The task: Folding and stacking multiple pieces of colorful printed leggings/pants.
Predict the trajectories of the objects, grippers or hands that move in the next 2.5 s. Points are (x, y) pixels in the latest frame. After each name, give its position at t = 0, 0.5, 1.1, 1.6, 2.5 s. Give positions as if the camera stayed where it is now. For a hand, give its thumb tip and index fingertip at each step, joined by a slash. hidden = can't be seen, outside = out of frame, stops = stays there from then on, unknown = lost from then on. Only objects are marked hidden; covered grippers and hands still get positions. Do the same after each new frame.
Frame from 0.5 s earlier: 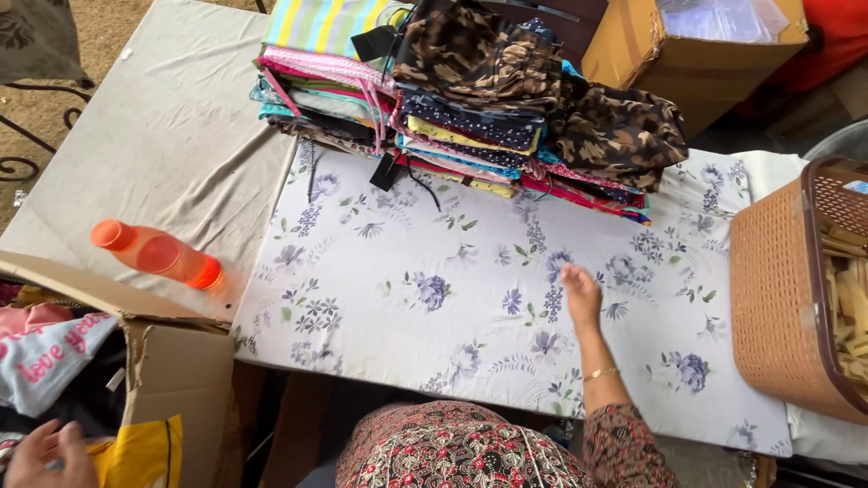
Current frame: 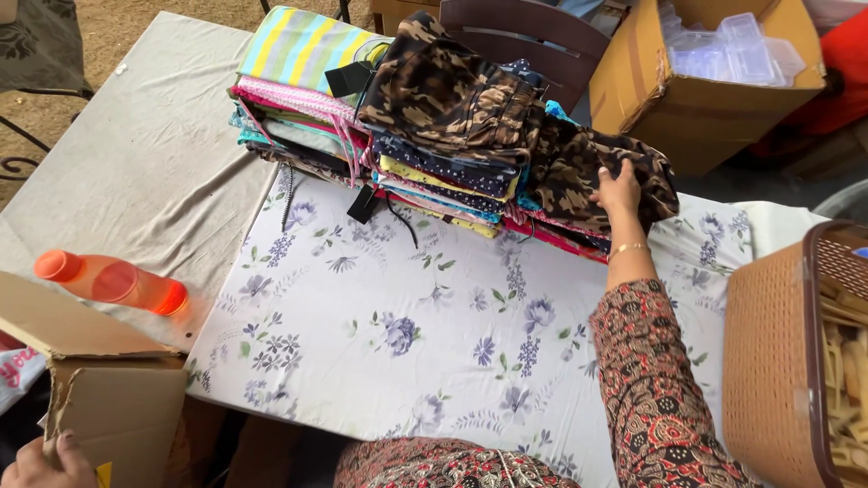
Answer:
left hand: (63, 449)/(50, 452) (71, 433)/(58, 439) (71, 409)/(64, 411) (68, 400)/(50, 415) outside
right hand: (600, 167)/(616, 158) (547, 114)/(553, 80) (578, 158)/(601, 134) (575, 147)/(595, 125) unknown

